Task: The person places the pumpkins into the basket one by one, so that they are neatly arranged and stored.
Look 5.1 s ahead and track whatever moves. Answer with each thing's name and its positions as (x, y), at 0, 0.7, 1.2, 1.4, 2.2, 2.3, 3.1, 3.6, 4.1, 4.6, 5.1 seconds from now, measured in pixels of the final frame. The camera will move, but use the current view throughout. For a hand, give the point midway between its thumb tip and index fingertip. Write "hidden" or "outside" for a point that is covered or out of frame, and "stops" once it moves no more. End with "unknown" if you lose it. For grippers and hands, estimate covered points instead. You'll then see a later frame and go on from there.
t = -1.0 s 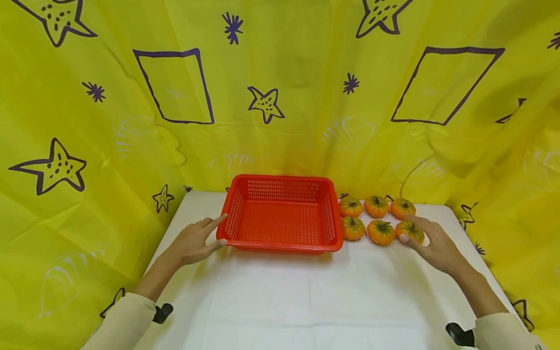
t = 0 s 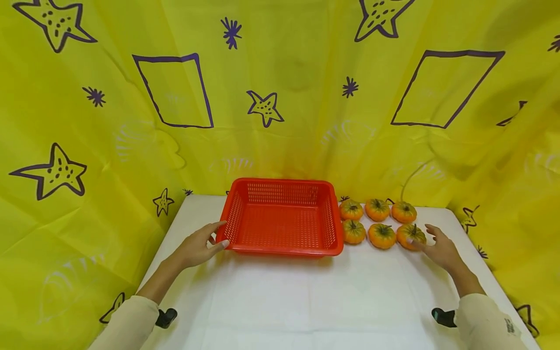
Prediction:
small orange pumpkin: (410, 236) (410, 235) (410, 235) (412, 229) (369, 206) (364, 205) (317, 205) (292, 207) (273, 210) (263, 214) (257, 219)
right hand: (424, 233) (418, 236) (418, 234) (419, 228) (379, 204) (372, 203) (324, 203) (298, 205) (278, 209) (268, 213) (263, 219)

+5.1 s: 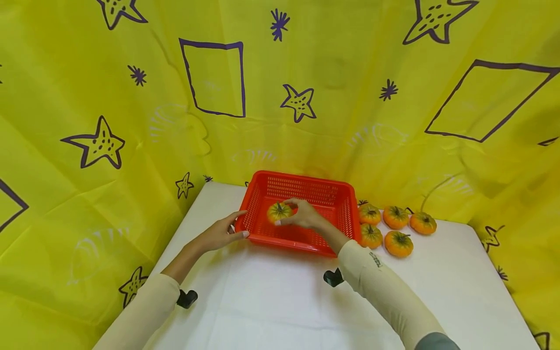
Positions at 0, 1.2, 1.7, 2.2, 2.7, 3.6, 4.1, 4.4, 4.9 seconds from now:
small orange pumpkin: (280, 213) (268, 225) stops
right hand: (283, 214) (273, 225) (273, 225) (273, 224) (273, 224) (306, 203) (353, 208) (383, 213) (409, 225)

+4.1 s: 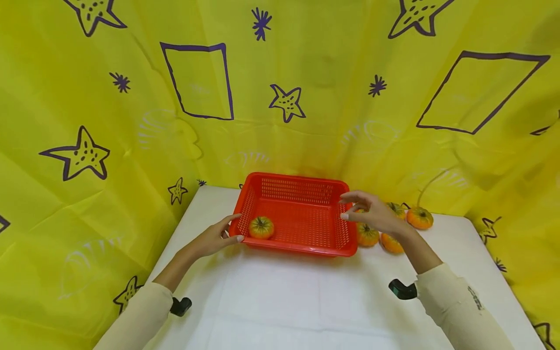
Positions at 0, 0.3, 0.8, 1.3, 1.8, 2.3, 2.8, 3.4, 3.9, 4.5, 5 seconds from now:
small orange pumpkin: (395, 240) (395, 240) (395, 240) (395, 240) (396, 239) (396, 239) (400, 235) (396, 221) (384, 213) (365, 208) (347, 206)
right hand: (346, 208) (377, 211) (405, 221) (405, 232) (402, 240) (402, 241) (407, 237) (404, 221) (394, 213) (375, 207) (355, 206)

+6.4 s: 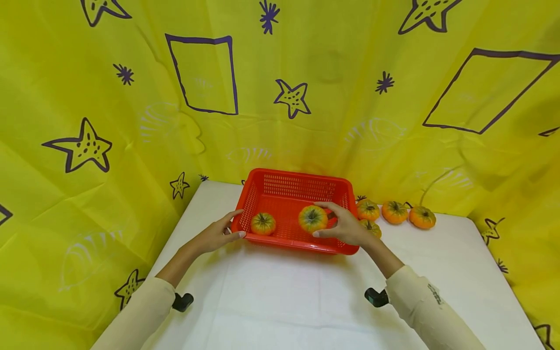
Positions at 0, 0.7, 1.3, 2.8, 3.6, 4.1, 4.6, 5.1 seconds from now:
small orange pumpkin: (313, 219) (301, 223) (293, 223) (290, 227) stops
right hand: (318, 219) (307, 222) (298, 223) (297, 227) (299, 228) (299, 229) (301, 223) (320, 204)

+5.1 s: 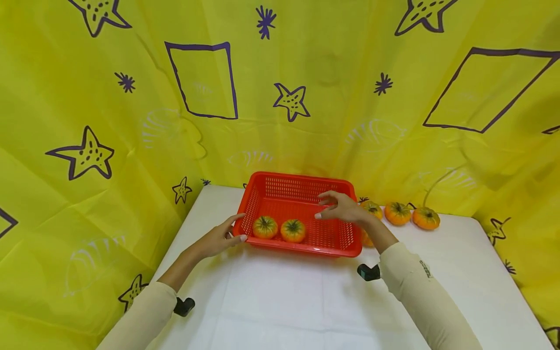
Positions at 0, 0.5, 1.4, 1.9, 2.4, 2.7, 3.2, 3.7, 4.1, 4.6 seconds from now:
small orange pumpkin: (369, 237) (369, 237) (369, 237) (369, 237) (371, 234) (371, 234) (372, 234) (373, 235) (376, 236) (380, 232)
right hand: (321, 207) (358, 204) (388, 228) (382, 233) (376, 233) (376, 234) (378, 236) (380, 237) (383, 236) (388, 232)

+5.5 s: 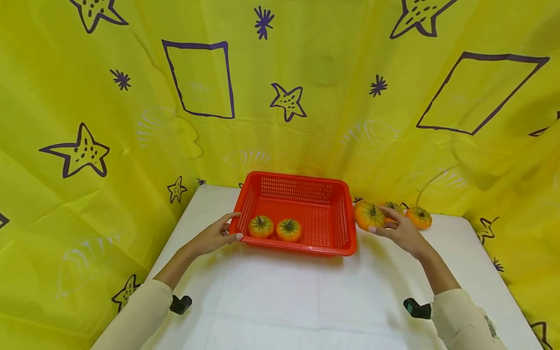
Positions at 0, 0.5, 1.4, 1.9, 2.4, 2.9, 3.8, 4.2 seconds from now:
small orange pumpkin: (369, 217) (351, 210) (322, 211) (315, 214) (312, 217) (312, 222) (313, 231) (313, 233)
right hand: (379, 217) (359, 211) (329, 209) (319, 213) (314, 215) (314, 220) (315, 233) (316, 236)

